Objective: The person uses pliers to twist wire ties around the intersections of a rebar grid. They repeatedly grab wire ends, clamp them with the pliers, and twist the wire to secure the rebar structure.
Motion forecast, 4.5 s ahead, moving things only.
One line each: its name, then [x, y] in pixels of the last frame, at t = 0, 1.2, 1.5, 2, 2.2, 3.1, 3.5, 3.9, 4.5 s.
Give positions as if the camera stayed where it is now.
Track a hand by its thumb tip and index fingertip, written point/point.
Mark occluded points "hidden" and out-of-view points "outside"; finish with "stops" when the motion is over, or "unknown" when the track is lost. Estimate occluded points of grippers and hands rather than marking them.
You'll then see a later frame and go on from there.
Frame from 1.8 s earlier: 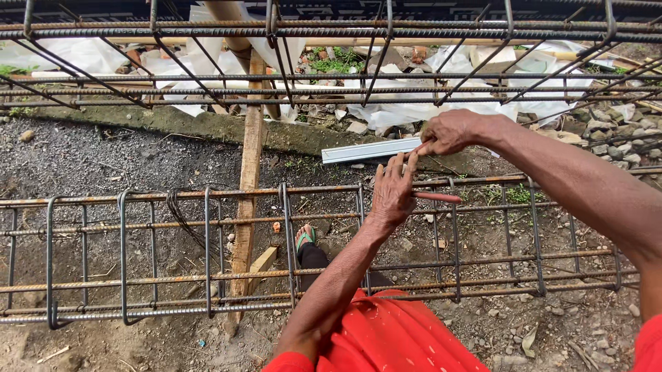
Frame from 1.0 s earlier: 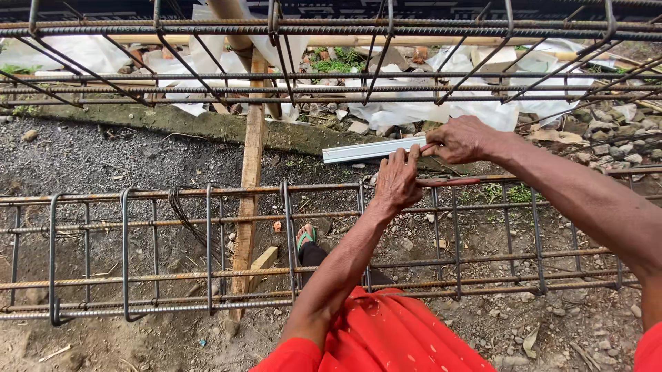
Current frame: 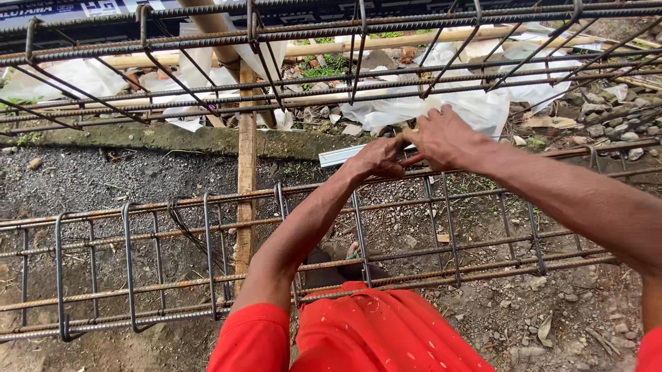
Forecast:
red-handled pliers: [401, 162] [403, 177] [395, 160] [399, 143] [403, 157] [405, 154] [406, 157] [405, 155] [407, 142]
left hand: [401, 175]/[404, 150] [400, 181]/[407, 155] [405, 165]/[399, 137] [408, 155]/[397, 135] [416, 163]/[401, 141] [405, 159]/[394, 134] [412, 158]/[400, 140] [418, 154]/[397, 129] [411, 149]/[385, 115]
right hand: [416, 148]/[413, 136] [433, 184]/[418, 152] [425, 161]/[429, 150] [413, 157]/[425, 148] [432, 152]/[411, 134] [412, 129]/[401, 121] [415, 148]/[402, 129] [418, 142]/[398, 120] [427, 137]/[395, 115]

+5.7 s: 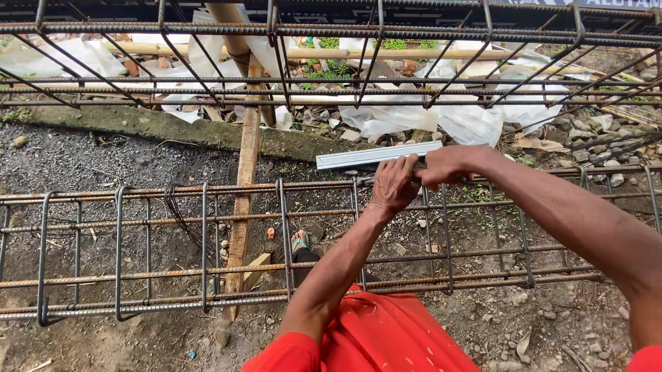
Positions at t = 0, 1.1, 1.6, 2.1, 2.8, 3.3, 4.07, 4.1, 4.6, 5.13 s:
red-handled pliers: [417, 178] [421, 189] [422, 228] [398, 239] [360, 257] [377, 270] [324, 328] [324, 328] [306, 337] [348, 351]
length of thin tie wire: hidden hidden hidden [375, 235] [350, 280] [314, 319] [307, 302] [306, 304] [286, 314] outside
left hand: [418, 178]/[416, 163] [416, 192]/[416, 184] [414, 241]/[423, 219] [377, 226]/[379, 223] [326, 241]/[327, 234] [282, 275]/[290, 268] [301, 291]/[308, 290] [301, 292]/[307, 291] [275, 283]/[277, 283] [271, 281]/[264, 264]
right hand: [425, 184]/[441, 186] [430, 198]/[441, 191] [444, 239]/[447, 237] [402, 278]/[407, 279] [362, 289]/[355, 280] [362, 261]/[354, 269] [309, 326]/[308, 340] [308, 323]/[306, 338] [289, 330]/[295, 328] [333, 346]/[329, 335]

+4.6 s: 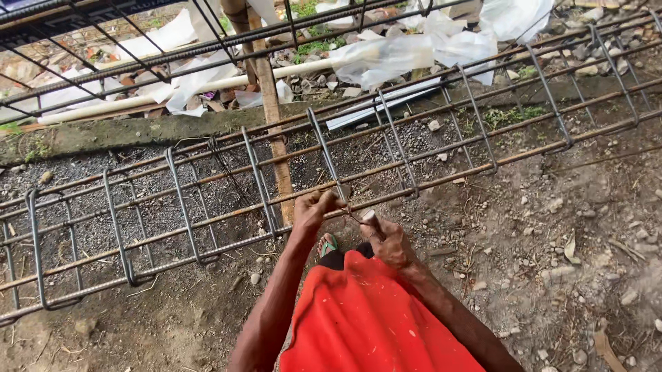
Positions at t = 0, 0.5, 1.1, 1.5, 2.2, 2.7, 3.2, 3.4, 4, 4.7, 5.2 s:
red-handled pliers: [379, 231] [419, 241] [421, 239] [383, 183] [342, 137] [330, 124] [334, 134] [336, 139] [331, 131] [330, 126] [331, 126]
length of thin tie wire: [355, 217] [440, 302] [454, 310] [416, 245] [364, 172] [345, 157] [326, 141] [330, 145] [341, 157] [348, 162] [307, 115]
left hand: [337, 190]/[338, 195] [330, 199]/[319, 189] [325, 181]/[323, 181] [322, 187]/[325, 196] [307, 107]/[310, 116] [307, 122]/[305, 125] [307, 90]/[309, 100] [302, 88]/[307, 98] [297, 95]/[302, 99] [286, 99]/[291, 102] [288, 99]/[294, 106]
right hand: [362, 228]/[366, 228] [403, 241]/[397, 233] [409, 239]/[401, 229] [361, 179]/[365, 186] [325, 126]/[327, 123] [319, 127]/[317, 123] [320, 131]/[321, 132] [320, 131]/[320, 132] [316, 118]/[316, 123] [312, 115]/[319, 122] [312, 115]/[320, 123]

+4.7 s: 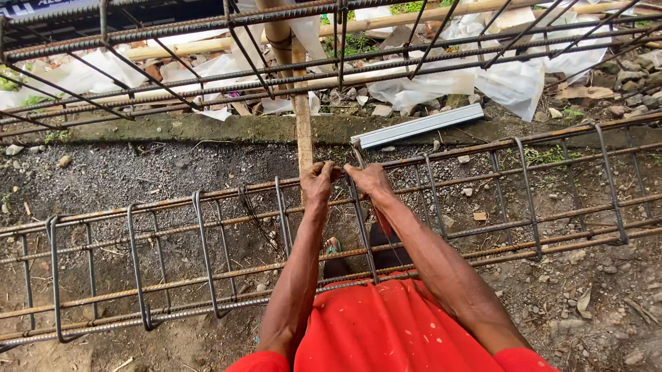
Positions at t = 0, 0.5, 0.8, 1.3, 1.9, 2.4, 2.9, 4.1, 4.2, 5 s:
red-handled pliers: [370, 185] [370, 182] [374, 182] [367, 188] [369, 184] [370, 178] [363, 178] stops
length of thin tie wire: [386, 234] [348, 173] [348, 175] hidden hidden hidden hidden hidden hidden hidden
left hand: [330, 161]/[335, 164] [332, 162]/[337, 167] [332, 171]/[340, 175] [341, 150]/[338, 149] [340, 174]/[343, 180] [320, 185]/[326, 186] [330, 180]/[331, 181] [348, 179]/[345, 178] [349, 182]/[347, 183] [342, 164]/[343, 162]
right hand: [353, 172]/[359, 178] [352, 169]/[359, 176] [350, 171]/[359, 176] [358, 182]/[358, 187] [360, 182]/[356, 182] [349, 176]/[359, 184] [344, 172]/[355, 181] [339, 174]/[353, 183] [342, 174]/[354, 182] [345, 169]/[352, 180]

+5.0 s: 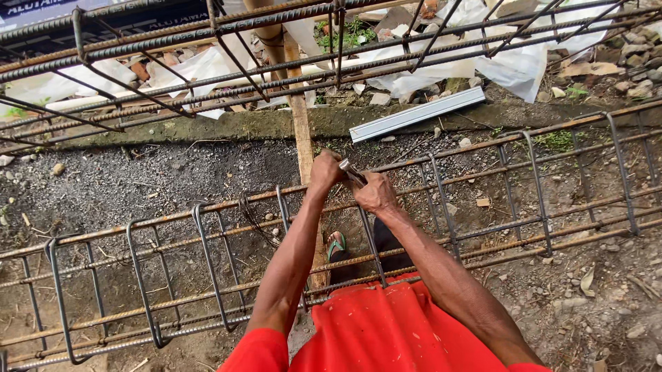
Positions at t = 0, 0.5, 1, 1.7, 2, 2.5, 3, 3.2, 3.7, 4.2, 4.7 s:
red-handled pliers: [363, 183] [372, 188] [382, 174] [362, 140] [379, 146] [383, 153] [396, 173] [375, 173] [410, 170] [425, 158] [391, 130]
length of thin tie wire: hidden hidden hidden [341, 154] [348, 157] hidden hidden hidden [345, 141] [344, 132] [331, 128]
left hand: [344, 168]/[344, 164] [347, 159]/[346, 169] [359, 177]/[352, 170] [359, 171]/[356, 175] [359, 172]/[352, 170] [354, 172]/[353, 169] [353, 168]/[351, 169] [352, 169]/[347, 169] [351, 155]/[353, 166] [342, 153]/[343, 155] [337, 151]/[338, 150]
right hand: [348, 176]/[356, 187] [364, 200]/[362, 198] [358, 174]/[364, 176] [346, 149]/[348, 153] [365, 156]/[370, 155] [368, 158]/[370, 159] [383, 183]/[386, 187] [350, 170]/[353, 175] [391, 165]/[388, 159] [441, 170]/[423, 165] [399, 137]/[391, 131]

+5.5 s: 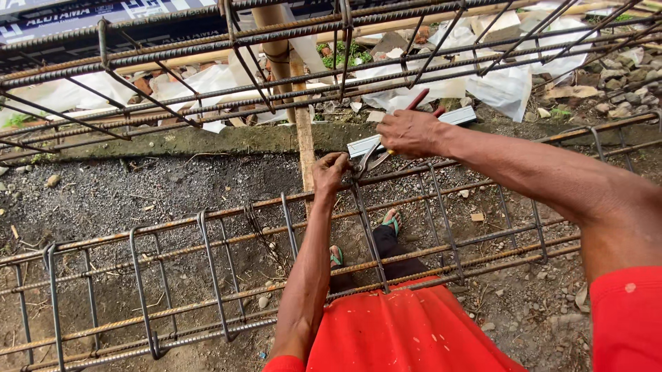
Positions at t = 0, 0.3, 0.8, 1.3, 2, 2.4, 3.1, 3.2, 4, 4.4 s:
red-handled pliers: [392, 138] [383, 144] [383, 146] [381, 142] [388, 146] [382, 138] [394, 154] [395, 165] [412, 191] [412, 167]
left hand: [347, 156]/[348, 155] [380, 163]/[379, 141] [396, 163]/[382, 159] [403, 152]/[390, 157] [401, 170]/[394, 137] [402, 149]/[385, 160] [403, 174]/[396, 168] [406, 181]/[400, 162] [412, 195]/[415, 181] [409, 164]/[409, 143]
right hand: [398, 143]/[400, 141] [393, 154]/[399, 153] [394, 147]/[379, 127] [385, 145]/[403, 138] [417, 141]/[416, 131] [408, 130]/[407, 124] [408, 141]/[409, 135] [409, 159]/[410, 146] [420, 196]/[435, 189] [430, 174]/[444, 174]

